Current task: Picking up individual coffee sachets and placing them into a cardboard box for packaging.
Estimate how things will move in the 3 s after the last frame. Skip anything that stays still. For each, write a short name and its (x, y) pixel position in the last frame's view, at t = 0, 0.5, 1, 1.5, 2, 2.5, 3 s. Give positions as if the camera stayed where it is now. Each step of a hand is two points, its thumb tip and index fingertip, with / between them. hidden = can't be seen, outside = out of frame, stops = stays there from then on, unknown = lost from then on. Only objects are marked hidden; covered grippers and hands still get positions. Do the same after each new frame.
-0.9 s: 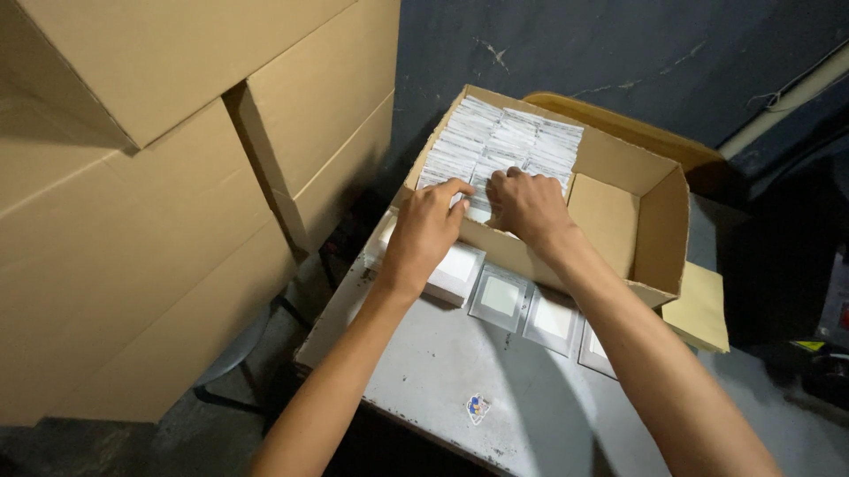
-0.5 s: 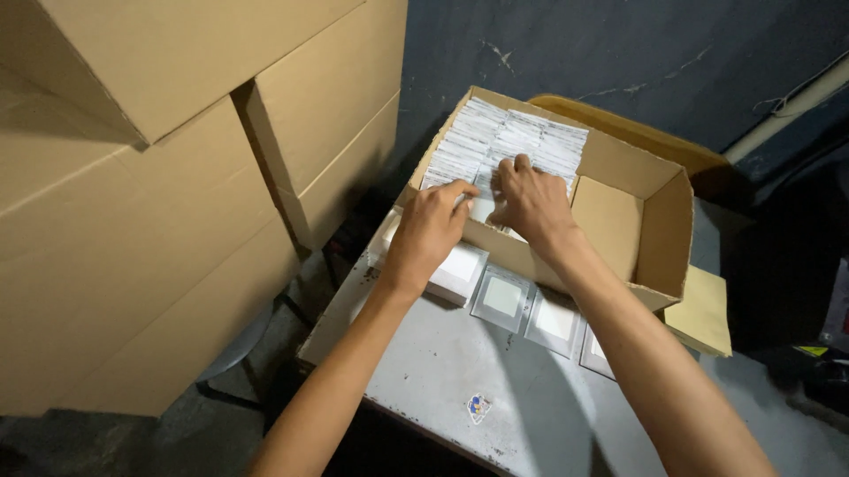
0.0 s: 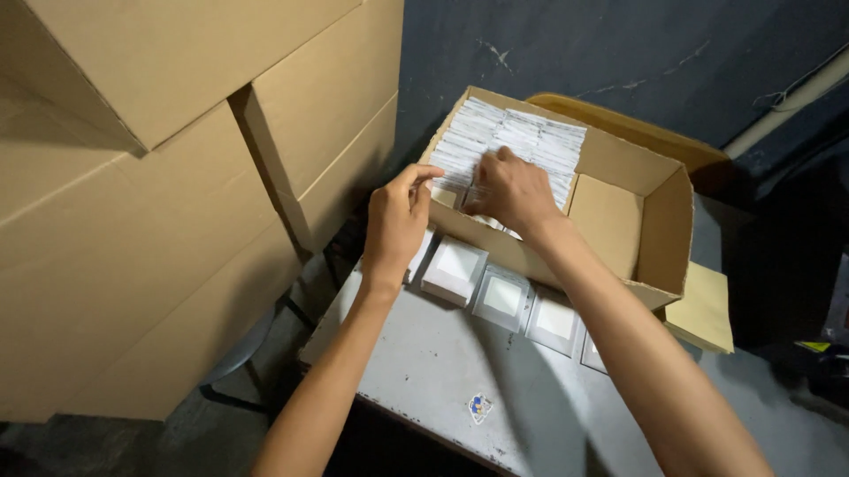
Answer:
small stack of white coffee sachets: hidden hidden (499, 151) (588, 279) (600, 298) (592, 301) (604, 289)
left hand: (424, 187)/(444, 176) (420, 190)/(438, 178) (451, 180)/(435, 155) (571, 278)/(560, 268) (593, 281)/(588, 273) (591, 270)/(581, 279) (589, 273)/(580, 278)
right hand: (465, 213)/(487, 181) (442, 199)/(456, 162) (508, 149)/(524, 140) (613, 256)/(604, 267) (620, 286)/(616, 295) (630, 293)/(605, 298) (614, 292)/(610, 293)

